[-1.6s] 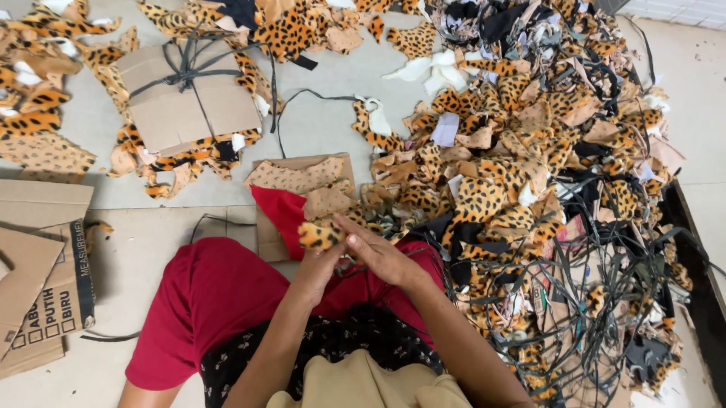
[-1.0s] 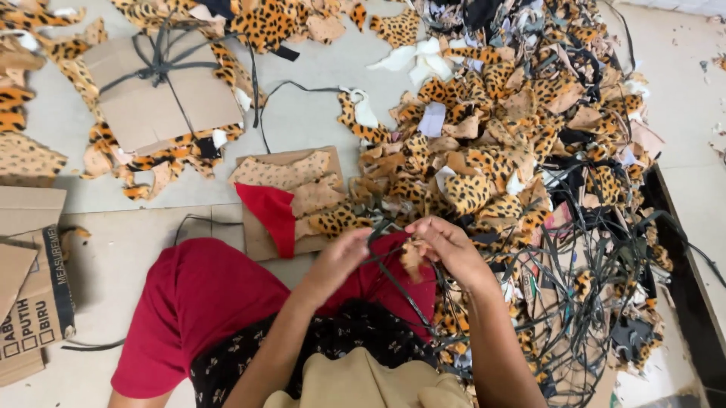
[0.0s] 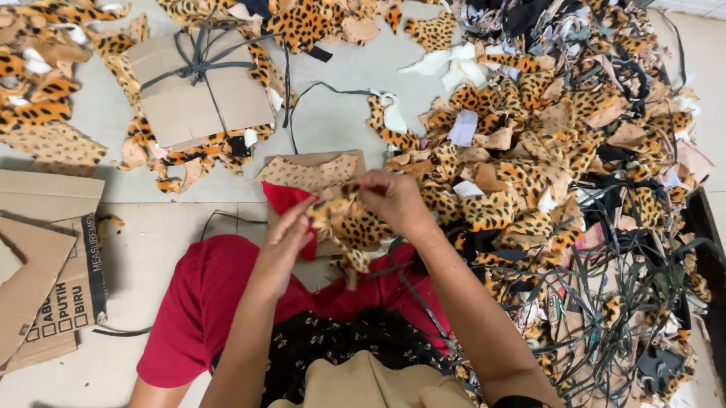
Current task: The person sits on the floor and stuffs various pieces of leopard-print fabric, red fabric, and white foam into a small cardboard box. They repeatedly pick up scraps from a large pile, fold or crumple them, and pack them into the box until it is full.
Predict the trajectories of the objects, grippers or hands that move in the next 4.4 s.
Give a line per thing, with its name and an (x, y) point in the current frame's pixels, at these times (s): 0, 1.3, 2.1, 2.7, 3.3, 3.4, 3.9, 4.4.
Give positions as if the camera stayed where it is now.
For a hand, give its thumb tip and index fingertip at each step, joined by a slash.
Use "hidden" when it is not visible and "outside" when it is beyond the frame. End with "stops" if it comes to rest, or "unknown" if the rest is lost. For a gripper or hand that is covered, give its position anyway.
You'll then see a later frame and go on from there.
small leopard-print scrap: (352, 221) (323, 207) (334, 205) stops
jagged tan spotted scrap: hidden hidden (402, 202) (321, 184) (329, 186) (350, 193) stops
stringy white foam scrap: hidden (369, 225) (369, 225) (369, 225) (369, 225) (371, 202) (402, 226) (423, 229)
black fabric strip: hidden (439, 250) (439, 250) (439, 250) (439, 250) (439, 250) (478, 241) (485, 262)
small cardboard sheet: (315, 202) (315, 202) (324, 201) (316, 202) (316, 202) (317, 201) (327, 186) (334, 191)
left hand: (306, 221)/(315, 202) (319, 248)/(312, 223) (321, 246)/(309, 225) (326, 236)/(315, 210) (322, 247)/(312, 219) (321, 249)/(310, 220) (321, 251)/(317, 222) (312, 246)/(295, 222)
right hand: (360, 200)/(354, 191) (320, 225)/(320, 201) (394, 202)/(397, 199) (331, 230)/(329, 206) (338, 217)/(339, 195) (361, 218)/(370, 200) (426, 221)/(428, 216) (368, 229)/(371, 207)

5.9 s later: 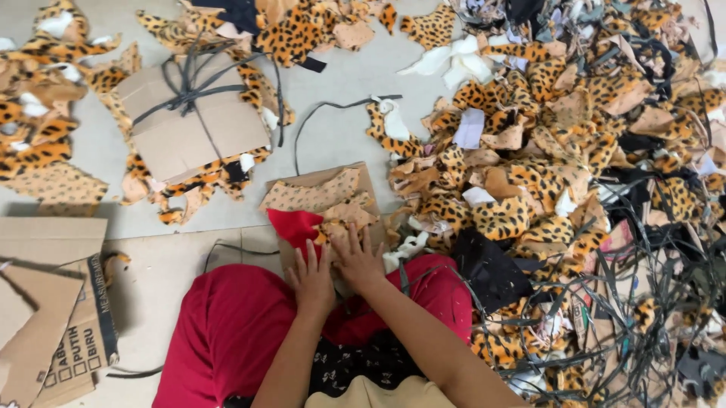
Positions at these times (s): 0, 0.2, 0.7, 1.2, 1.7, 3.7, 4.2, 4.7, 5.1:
jagged tan spotted scrap: (344, 224) (345, 225) (345, 247) stops
black fabric strip: (490, 272) (490, 272) (490, 272) (469, 248) (464, 272) (318, 228) (313, 244) (317, 235) (321, 230)
left hand: (324, 276)/(322, 244) (325, 286)/(322, 249) (387, 262)/(388, 228) (453, 265)/(453, 240) (429, 255)/(415, 233) (296, 255)/(275, 231) (319, 267)/(306, 242) (317, 260)/(301, 234) (339, 258)/(329, 226)
right hand: (334, 261)/(332, 236) (334, 262)/(332, 233) (459, 282)/(471, 259) (466, 259)/(477, 249) (431, 280)/(430, 268) (418, 194)/(417, 210) (310, 240)/(312, 220) (403, 247)/(387, 262) outside/(505, 392)

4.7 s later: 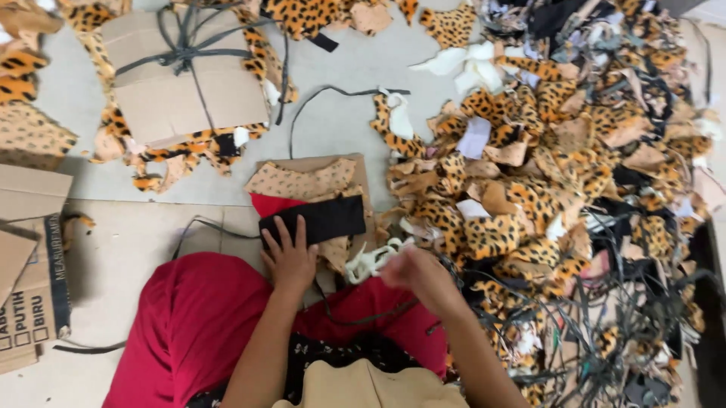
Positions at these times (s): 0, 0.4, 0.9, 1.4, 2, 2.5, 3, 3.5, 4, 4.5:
long leopard-print fabric piece: (492, 235) (492, 235) (492, 235) (493, 224) (445, 258) (387, 264) (364, 281) (345, 288) (361, 205) (362, 198)
white fabric scrap: (472, 210) (472, 210) (472, 210) (494, 211) (488, 224) stops
left hand: (314, 248)/(301, 219) (339, 250)/(332, 216) (475, 240)/(488, 208) (473, 226)/(488, 215) (441, 246)/(446, 234) (373, 253)/(377, 236) (337, 285)/(338, 262) (328, 298)/(330, 264) (359, 249)/(352, 233) (370, 269)/(367, 263)
right hand: (413, 251)/(394, 264) outside/(486, 401) (504, 243)/(509, 224) (504, 233)/(510, 213) (475, 242)/(465, 243) (400, 240)/(402, 234) (344, 319)/(344, 320) (368, 248)/(344, 240) (371, 179)/(376, 156) (380, 226)/(375, 220)

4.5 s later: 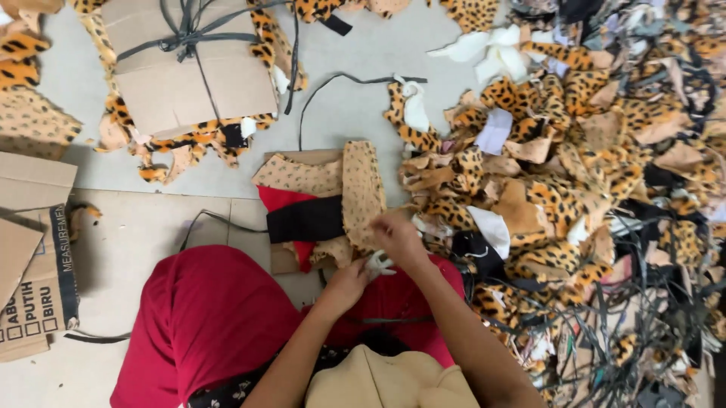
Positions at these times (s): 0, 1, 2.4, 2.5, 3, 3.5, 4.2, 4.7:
long leopard-print fabric piece: (362, 195) (359, 189) (370, 172) (374, 175) (382, 205) stops
plain tan-brown fabric scrap: (518, 209) (518, 209) (518, 209) (518, 209) (518, 209) (520, 210) (443, 278) (359, 232)
left hand: (366, 269)/(365, 262) (352, 252)/(361, 231) (362, 265)/(359, 229) (363, 265)/(359, 232) (440, 240)/(435, 211) (483, 252)/(479, 227) (412, 269)/(412, 247) (340, 222)/(341, 218)
right hand: (379, 225)/(374, 219) (376, 251)/(379, 245) (345, 194)/(355, 167) (347, 195)/(356, 167) (453, 211)/(464, 188) (522, 224)/(532, 216) (432, 308)/(428, 297) (386, 240)/(387, 216)

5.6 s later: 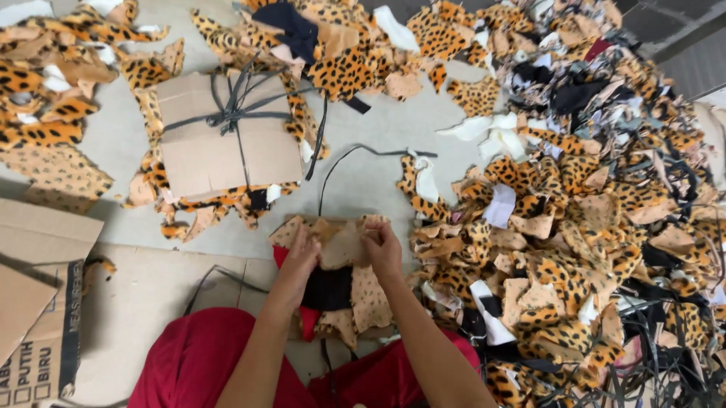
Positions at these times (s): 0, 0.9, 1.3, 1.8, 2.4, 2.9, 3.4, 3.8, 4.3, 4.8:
plain tan-brown fabric scrap: (340, 241) (333, 236) (354, 227) stops
squarish tan-backed leopard scrap: (532, 303) (532, 303) (532, 303) (550, 292) (424, 327) (336, 279) (307, 241) (297, 234) (309, 226) (309, 226)
left hand: (320, 242)/(306, 227) (334, 281)/(330, 249) (442, 304)/(452, 265) (484, 314)/(483, 284) (427, 322)/(417, 293) (321, 292)/(307, 264) (292, 269)/(273, 240) (287, 279)/(280, 246) (338, 292)/(339, 250) (492, 306)/(503, 276)
right hand: (363, 238)/(367, 224) (335, 267)/(334, 241) (451, 280)/(459, 261) (518, 302)/(522, 303) (431, 339)/(421, 338) (352, 268)/(354, 249) (320, 241)/(317, 222) (289, 263)/(289, 237) (342, 268)/(342, 243) (504, 276)/(523, 260)

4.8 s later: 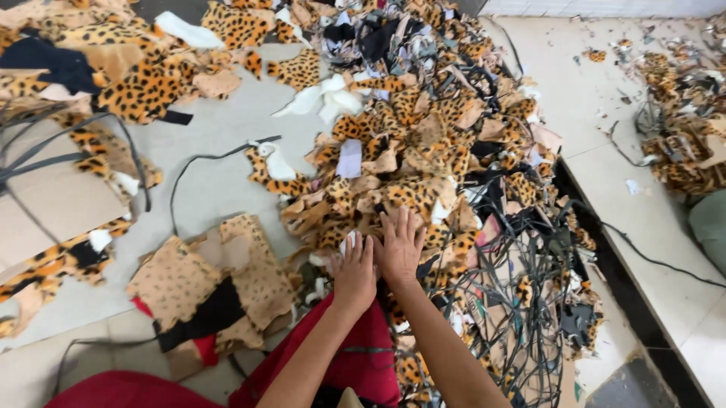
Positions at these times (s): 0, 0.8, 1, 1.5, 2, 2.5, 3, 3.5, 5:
wide orange leopard-print scrap: (391, 221) (363, 264) (321, 296) (230, 386) (198, 353) (162, 328) (173, 345) (178, 344) (227, 329)
left hand: (369, 269)/(368, 237) (349, 270)/(338, 249) (312, 287)/(308, 263) (208, 374)/(209, 342) (175, 353)/(178, 328) (115, 352)/(104, 341) (143, 376)/(117, 355) (194, 360)/(169, 333) (389, 296)/(379, 270)
right hand: (370, 236)/(380, 214) (342, 298)/(339, 292) (322, 307)/(316, 304) (250, 347)/(252, 336) (240, 358)/(231, 333) (200, 306)/(208, 291) (208, 325)/(197, 316) (197, 344)/(190, 314) (413, 266)/(414, 259)

